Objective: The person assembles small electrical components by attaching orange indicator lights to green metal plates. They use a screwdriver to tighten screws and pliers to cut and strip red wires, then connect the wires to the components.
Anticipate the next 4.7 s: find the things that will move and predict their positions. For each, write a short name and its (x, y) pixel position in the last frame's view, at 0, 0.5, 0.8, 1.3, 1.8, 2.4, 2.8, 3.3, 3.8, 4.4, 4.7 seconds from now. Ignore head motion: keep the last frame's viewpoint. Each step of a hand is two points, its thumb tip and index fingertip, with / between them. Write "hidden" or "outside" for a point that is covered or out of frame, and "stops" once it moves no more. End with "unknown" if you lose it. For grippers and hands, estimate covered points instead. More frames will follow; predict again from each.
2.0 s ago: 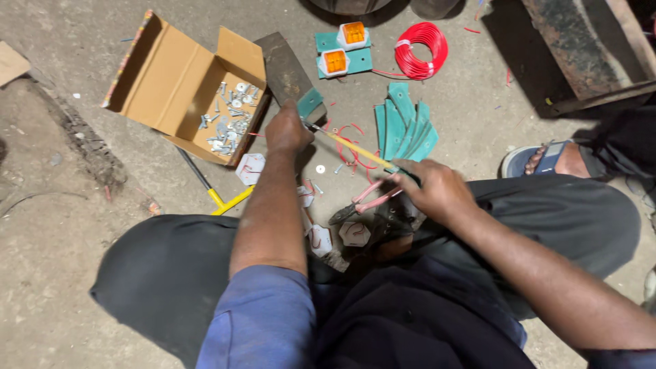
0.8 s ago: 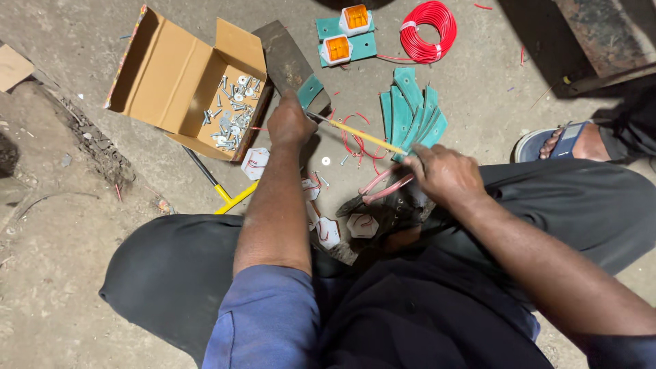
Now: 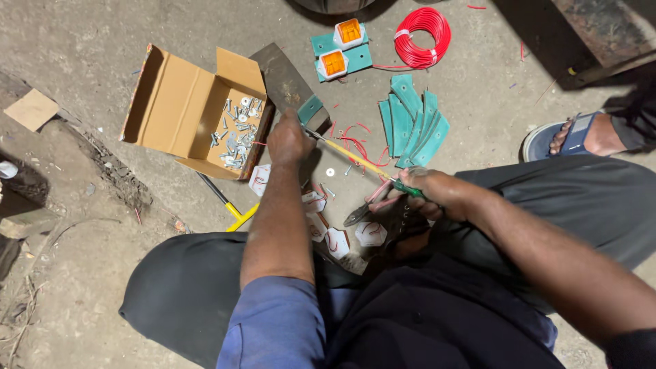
yellow screwdriver with green handle: (373, 169) (373, 171) (374, 160) (374, 163) (374, 165) (374, 165) (375, 166) (376, 153) (376, 153) (374, 159) (368, 168)
right hand: (401, 173)/(397, 196) (396, 175)/(401, 188) (396, 185)/(402, 181) (402, 166)/(399, 180) (396, 170)/(394, 184) (402, 161)/(392, 167) (399, 174)/(390, 185) (404, 173)/(398, 161) (405, 179)/(398, 158) (395, 184)/(392, 164) (392, 177)/(380, 182)

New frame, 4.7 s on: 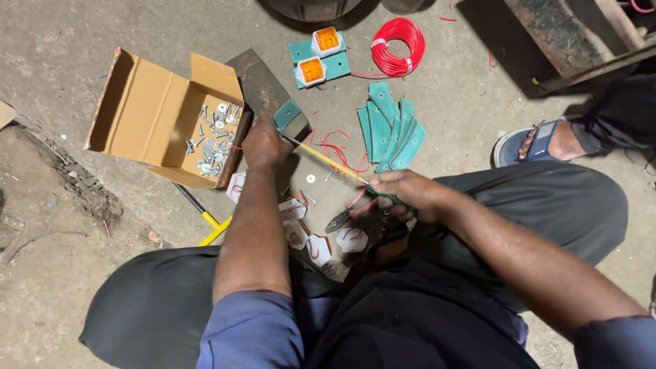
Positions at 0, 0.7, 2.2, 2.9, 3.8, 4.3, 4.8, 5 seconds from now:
yellow screwdriver with green handle: (348, 173) (352, 169) (427, 126) (421, 110) (361, 193) (357, 212) (367, 165) (362, 169)
green plate with attached indicator light: (283, 118) (280, 118) (293, 92) (358, 78) stops
left hand: (288, 144)/(270, 121) (291, 144)/(269, 124) (297, 108)/(276, 105) (303, 89)/(298, 95) (304, 190)/(295, 183) (296, 201)/(300, 189) (301, 188)/(301, 183) (301, 191)/(310, 186)
right hand: (372, 182)/(361, 188) (372, 181)/(365, 173) (436, 148)/(434, 133) (442, 133)/(444, 124) (389, 200)/(383, 195) (372, 204)/(358, 206) (386, 159)/(383, 145) (363, 195)/(351, 178)

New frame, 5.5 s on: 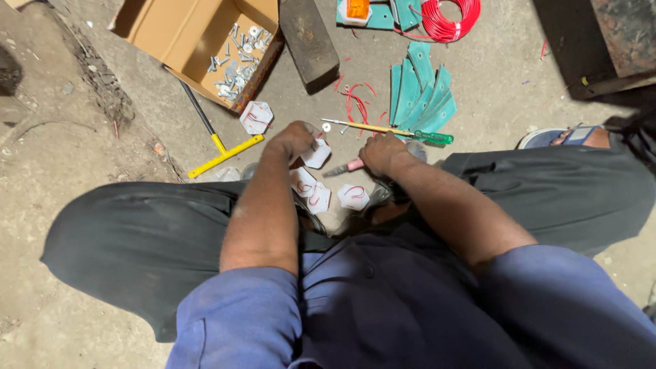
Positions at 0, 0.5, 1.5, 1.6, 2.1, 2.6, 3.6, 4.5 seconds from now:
pink-handled pliers: (358, 164) (387, 77) (395, 52) (398, 51) (400, 49) (394, 52) (375, 59) (362, 88)
white hexagonal orange indicator light: (316, 153) (348, 122) (365, 102) (363, 104) (357, 100) (347, 80) (334, 67) (332, 79)
left hand: (318, 147)/(322, 142) (346, 109)/(353, 103) (370, 89)/(372, 80) (374, 85)/(373, 75) (374, 78)/(373, 82) (363, 46)/(361, 56) (351, 30)/(350, 40) (332, 33)/(335, 49)
right hand: (369, 165)/(371, 156) (377, 101)/(375, 98) (376, 75)/(378, 78) (379, 73)/(381, 77) (385, 74)/(387, 74) (392, 80)/(384, 79) (389, 95)/(380, 76) (371, 112)/(360, 107)

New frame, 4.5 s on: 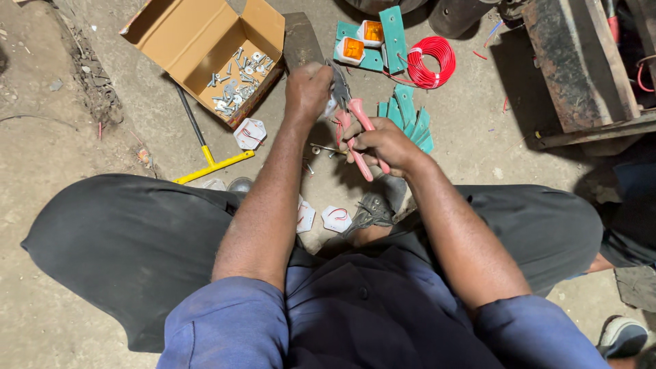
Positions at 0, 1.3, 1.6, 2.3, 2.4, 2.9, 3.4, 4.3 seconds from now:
pink-handled pliers: (353, 118) (376, 95) (365, 104) (363, 109) (360, 108) (352, 136) (337, 178) (337, 178)
white hexagonal orange indicator light: (327, 107) (327, 98) (328, 102) (329, 105) (328, 112) (303, 108) (301, 130) (312, 135)
left hand: (328, 68)/(328, 82) (339, 81)/(335, 81) (342, 86)/(340, 81) (339, 86)/(336, 94) (336, 83)/(337, 89) (290, 68)/(291, 79) (308, 112)/(308, 119) (321, 118)/(316, 122)
right hand: (357, 142)/(347, 137) (385, 129)/(377, 110) (381, 137)/(377, 123) (379, 135)/(374, 122) (371, 139)/(363, 130) (350, 158)/(340, 154) (347, 176)/(352, 175) (398, 119)/(416, 98)

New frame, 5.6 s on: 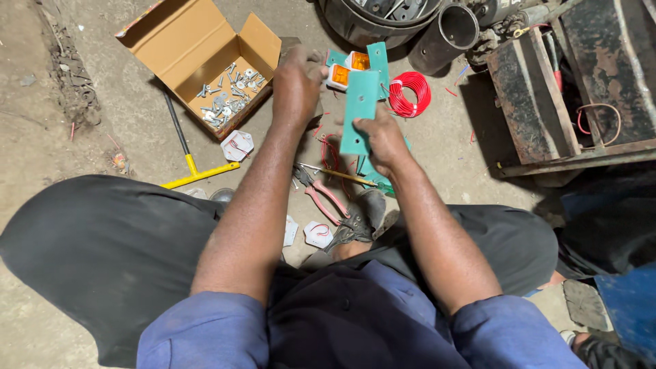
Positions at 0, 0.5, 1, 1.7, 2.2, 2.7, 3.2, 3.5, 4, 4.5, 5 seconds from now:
white hexagonal orange indicator light: (314, 109) hidden hidden hidden hidden (349, 127) (341, 128) (353, 120) (357, 108) (361, 109) (356, 103)
green rectangular plate with holes: (360, 112) (365, 101) (362, 101) (363, 94) (363, 115) (365, 119) (371, 117) (376, 116) (365, 122) (353, 134) (349, 129)
left hand: (327, 68)/(317, 56) (356, 93)/(356, 93) (357, 91)/(352, 95) (353, 91)/(336, 49) (353, 102)/(344, 79) (354, 108)/(347, 89) (357, 92)/(356, 95) (356, 98)/(373, 101) (377, 106)/(371, 94) (348, 95)/(360, 86) (350, 99)/(357, 81)
right hand: (357, 122)/(353, 103) (362, 113)/(360, 94) (359, 113)/(358, 94) (364, 116)/(369, 83) (377, 102)/(363, 100) (368, 109)/(367, 114) (388, 88)/(379, 91) (398, 86)/(391, 89) (381, 95)/(381, 87) (372, 104)/(378, 99) (374, 122)/(374, 106)

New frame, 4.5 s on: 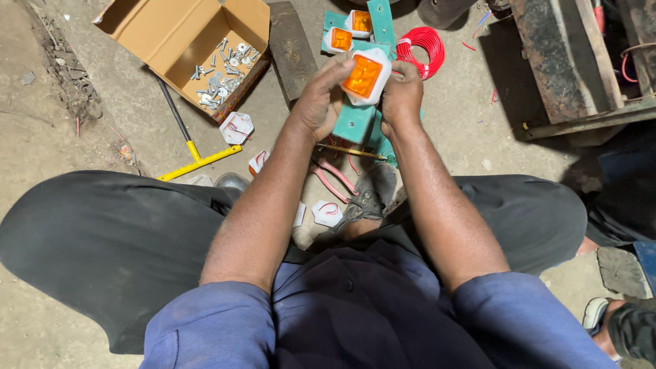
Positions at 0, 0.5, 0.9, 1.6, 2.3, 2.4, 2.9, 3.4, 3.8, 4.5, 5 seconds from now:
pink-handled pliers: (329, 175) (329, 175) (329, 175) (329, 175) (329, 175) (329, 175) (329, 175) (329, 175) (323, 177) (348, 156) (357, 164)
white hexagonal orange indicator light: (365, 76) (359, 70) (345, 61) (348, 69) (352, 78) (351, 78) (290, 76) (292, 86) (297, 94) (303, 92) (282, 14)
green rectangular plate with holes: (359, 105) (355, 99) (342, 91) (338, 96) (339, 108) (339, 109) (289, 101) (289, 109) (293, 117) (299, 116) (279, 45)
left hand: (348, 62)/(363, 50) (351, 66)/(359, 45) (335, 56)/(348, 39) (350, 92)/(334, 36) (357, 91)/(352, 55) (357, 88)/(352, 60) (304, 79)/(291, 61) (305, 90)/(286, 74) (308, 98)/(282, 85) (318, 97)/(301, 83) (284, 41)/(268, 13)
right hand: (379, 69)/(386, 62) (383, 89)/(382, 71) (355, 92)/(344, 87) (350, 103)/(372, 40) (334, 112)/(364, 49) (334, 112)/(363, 49) (346, 149)/(346, 142) (360, 155)/(358, 149) (317, 184)/(331, 173) (339, 148)/(337, 141) (295, 173)/(293, 166)

